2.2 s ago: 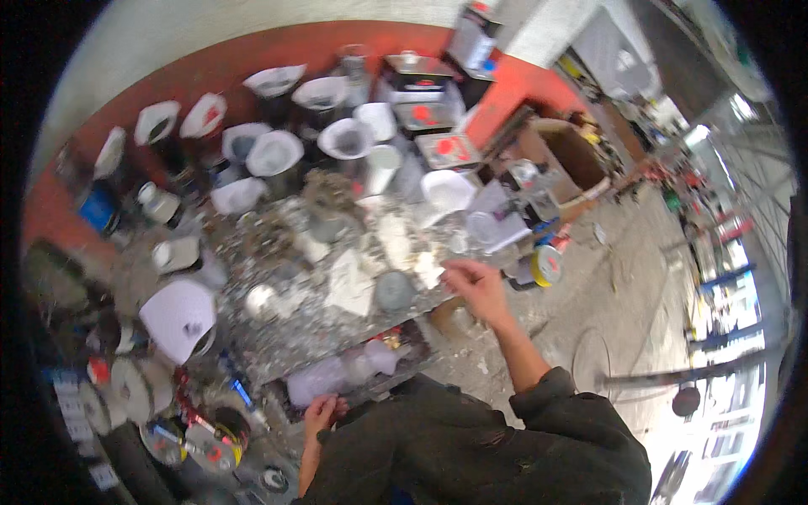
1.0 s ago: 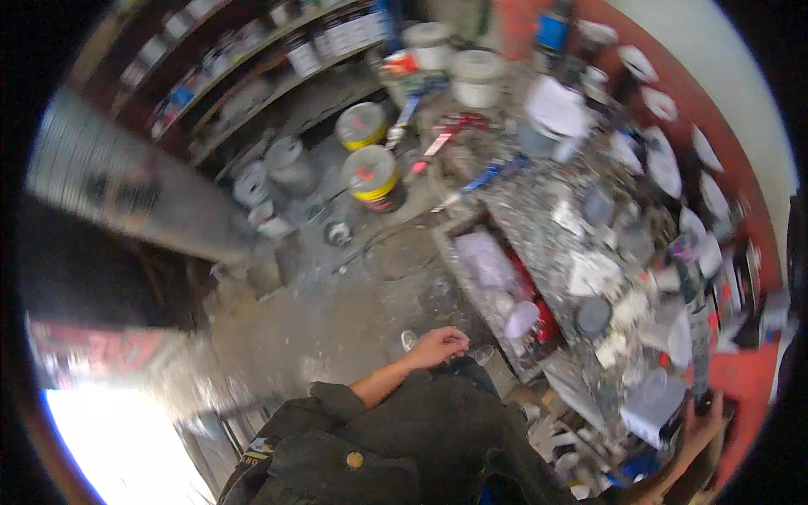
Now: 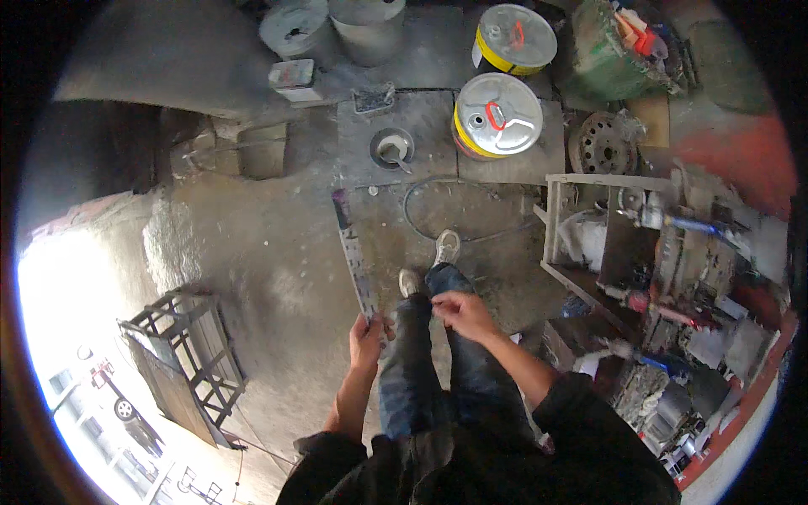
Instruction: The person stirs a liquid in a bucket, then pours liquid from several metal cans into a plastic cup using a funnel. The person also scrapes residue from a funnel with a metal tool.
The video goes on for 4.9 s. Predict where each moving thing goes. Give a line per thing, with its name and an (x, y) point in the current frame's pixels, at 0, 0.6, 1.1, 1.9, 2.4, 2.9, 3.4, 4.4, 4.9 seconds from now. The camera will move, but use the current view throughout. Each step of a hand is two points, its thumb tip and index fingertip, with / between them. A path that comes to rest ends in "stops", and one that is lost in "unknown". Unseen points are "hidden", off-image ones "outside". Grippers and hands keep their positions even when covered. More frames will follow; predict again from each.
perforated metal mixing stick: (353, 259) (370, 189) (377, 172) (373, 174) (368, 175) (369, 181) (368, 184) (373, 190) (368, 179)
small cleaning brush: (396, 159) (396, 159) (395, 147) (392, 149) (386, 159) (378, 167) (379, 171) (398, 145) (381, 168)
left hand: (378, 315)/(384, 312) (370, 223)/(371, 226) (365, 205)/(361, 200) (360, 204)/(358, 198) (359, 205)/(355, 196) (364, 211)/(360, 197) (364, 213)/(359, 200) (371, 207)/(373, 206) (363, 199)/(361, 209)
right hand: (434, 312)/(434, 302) (409, 175)/(408, 165) (403, 157)/(406, 151) (396, 161)/(397, 152) (394, 173)/(395, 164) (387, 178)/(386, 172) (390, 183)/(391, 176) (402, 157)/(406, 151) (392, 181)/(391, 172)

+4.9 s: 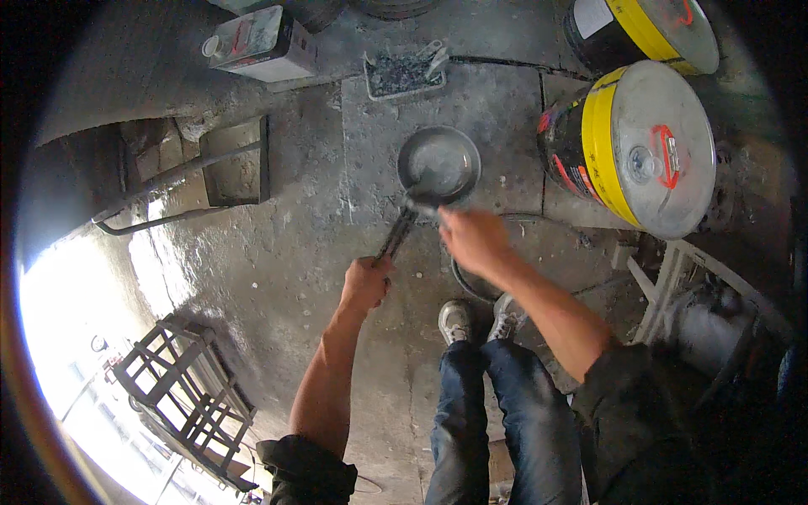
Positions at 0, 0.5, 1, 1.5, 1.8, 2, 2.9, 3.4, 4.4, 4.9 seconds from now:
perforated metal mixing stick: (400, 231) (400, 224) (414, 207) (420, 211) (406, 227) (422, 214) (398, 223) (382, 247) hidden hidden
small cleaning brush: (425, 206) (423, 191) (452, 159) (457, 160) (427, 199) (456, 166) (427, 184) (447, 173) hidden hidden
left hand: (390, 257)/(387, 273) (385, 258)/(383, 276) (388, 259)/(377, 265) (399, 265)/(386, 257) (399, 262)/(386, 238) (408, 257)/(398, 237) (381, 252)/(383, 266) (344, 309)/(352, 335) unknown
right hand: (444, 230)/(442, 210) (445, 210)/(449, 207) (464, 175)/(470, 169) (470, 180)/(472, 165) (450, 216)/(451, 207) (464, 185)/(468, 178) (444, 206)/(446, 193) (449, 205)/(472, 175) outside outside

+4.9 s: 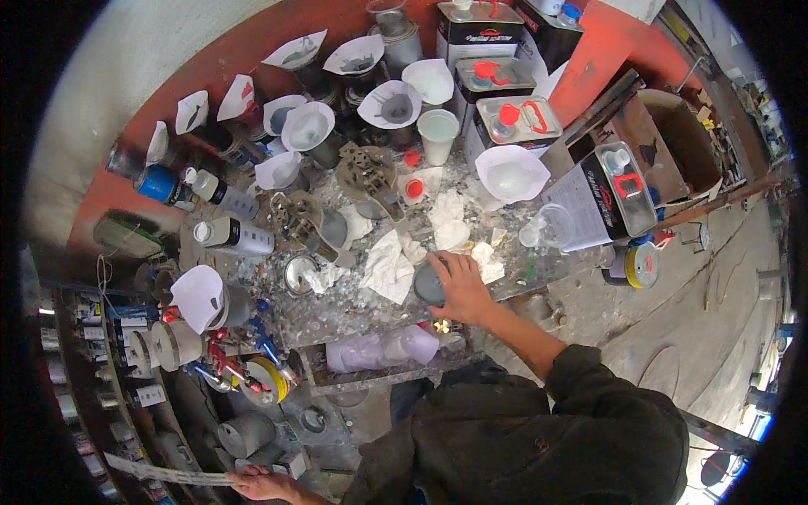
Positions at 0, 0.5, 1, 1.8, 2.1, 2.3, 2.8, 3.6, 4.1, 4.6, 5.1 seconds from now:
perforated metal mixing stick: (170, 475) (190, 398) (253, 312) (325, 248) (356, 238) (403, 238) (444, 278) (397, 235) (432, 259) (448, 336) (417, 300)
round gray lid: (432, 284) (485, 231) stops
crumpled white rag: (412, 247) (412, 247) (401, 289) (409, 338) (416, 303) (418, 306) (416, 244) (452, 242) (402, 267) (492, 232) (492, 264)
left hand: (225, 476)/(235, 469) (267, 432)/(275, 435) (338, 391)/(329, 391) (382, 338)/(369, 331) (396, 331)/(388, 330) (414, 334)/(414, 333) (413, 359)/(418, 367) (377, 348)/(388, 360) (403, 348)/(408, 359) (399, 398)/(393, 402) (376, 380)/(379, 377)
right hand: (437, 308)/(435, 253) (448, 261)/(457, 227) (401, 292)/(397, 294) (431, 328)/(423, 303) (434, 318)/(419, 306) (415, 307)/(405, 304) (479, 228)/(444, 218) (488, 227)/(451, 206) (420, 255)/(414, 250) (490, 222)/(491, 219) (517, 243)/(503, 239)

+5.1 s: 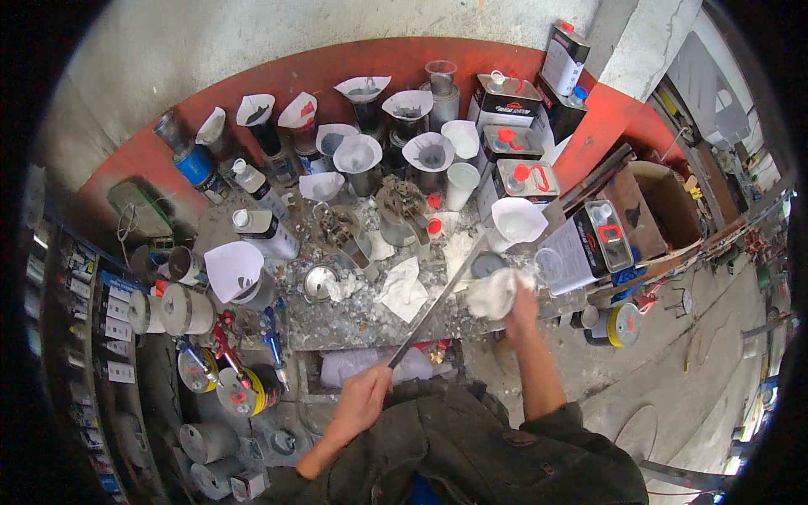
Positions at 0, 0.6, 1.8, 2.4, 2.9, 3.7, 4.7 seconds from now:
perforated metal mixing stick: (436, 307) (447, 337) (419, 338) (392, 376) (373, 347) (389, 350) (278, 405)
crumpled white rag: (495, 293) (489, 275) (474, 256) (450, 315) (432, 280) stops
clear plastic cup: (548, 265) (548, 265) (548, 265) (548, 265) (548, 265) (521, 287) (80, 299)
left hand: (389, 372)/(389, 374) (421, 375)/(409, 370) (393, 375)/(385, 378) (358, 410)/(354, 412) (333, 407)/(335, 410) (362, 416)/(363, 423) (300, 447)/(309, 450)
right hand: (518, 278)/(505, 276) (479, 273)/(474, 272) (461, 256)/(457, 253) (444, 307)/(458, 311) (491, 303)/(501, 300) (509, 299)/(534, 268) (97, 276)/(89, 232)

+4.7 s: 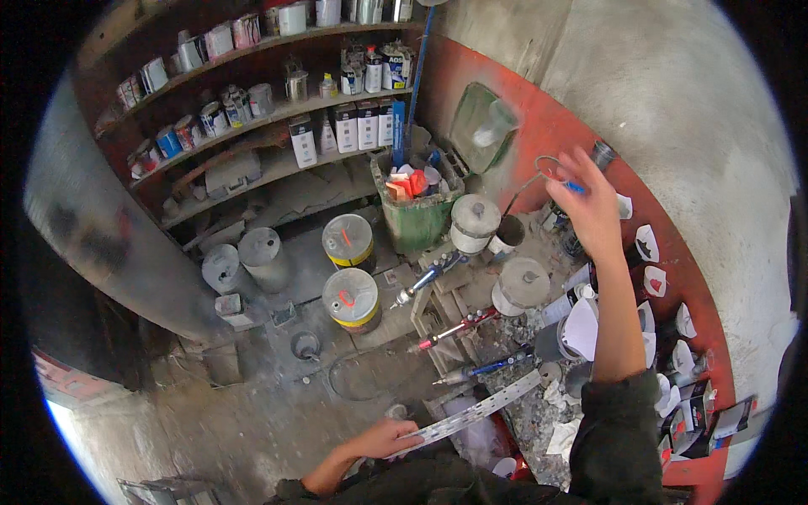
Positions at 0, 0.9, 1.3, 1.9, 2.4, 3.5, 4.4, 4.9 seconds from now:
perforated metal mixing stick: (470, 414) (573, 480) outside outside stops
clear plastic cup: hidden hidden hidden hidden hidden (501, 486) (497, 426) (500, 451)
paint-stained wooden drawer: (480, 446) (480, 446) (480, 446) (480, 446) (475, 444) (480, 446) (516, 452) (516, 452)
left hand: (420, 441)/(412, 444) (500, 485)/(496, 483) (493, 498)/(490, 496) (469, 466)/(463, 465) (457, 457)/(461, 447) (447, 441)/(457, 434) (491, 441)/(506, 413) (497, 465)/(509, 437)
right hand: (552, 182)/(574, 149) (508, 490)/(501, 480) outside outside (466, 476)/(469, 473) (506, 491)/(498, 492) outside outside

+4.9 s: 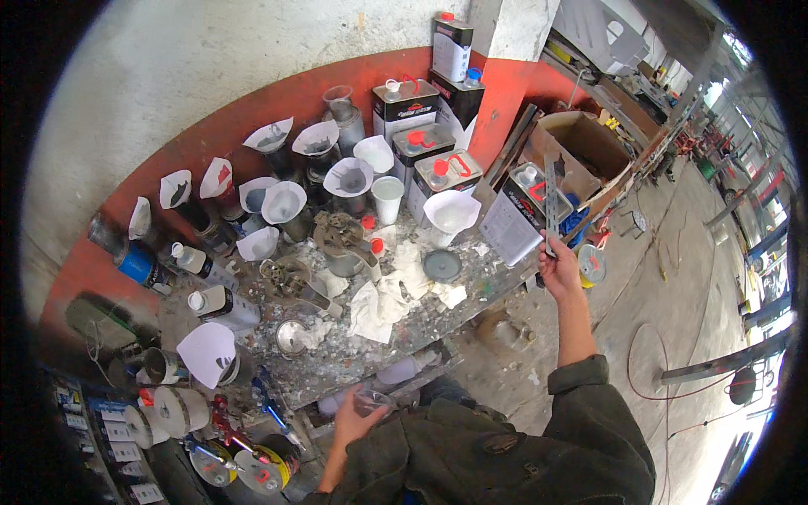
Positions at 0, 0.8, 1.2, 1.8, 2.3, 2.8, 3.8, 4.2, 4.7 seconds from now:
perforated metal mixing stick: (552, 208) (465, 181) (450, 187) stops
clear plastic cup: (371, 403) (397, 383) (383, 377) (379, 367) (375, 369) (374, 434) (361, 411) (360, 430) (420, 400)
rectangular metal can with white cap: (407, 106) (407, 106) (407, 106) (407, 106) (407, 106) (399, 113) (474, 134) (403, 339) (408, 325)
left hand: (386, 410)/(359, 387) (413, 384)/(383, 373) (399, 377)/(369, 367) (394, 369)/(365, 352) (391, 372)/(359, 359) (378, 430)/(360, 427) (382, 414)/(351, 403) (380, 442)/(351, 414) (431, 410)/(415, 379)
right hand: (555, 236)/(542, 233) (450, 210)/(443, 207) (434, 217)/(427, 218) (445, 223)/(429, 230) (442, 89)/(437, 91) (393, 79)/(393, 82) outside (453, 248)/(437, 239) (417, 308)/(411, 288)

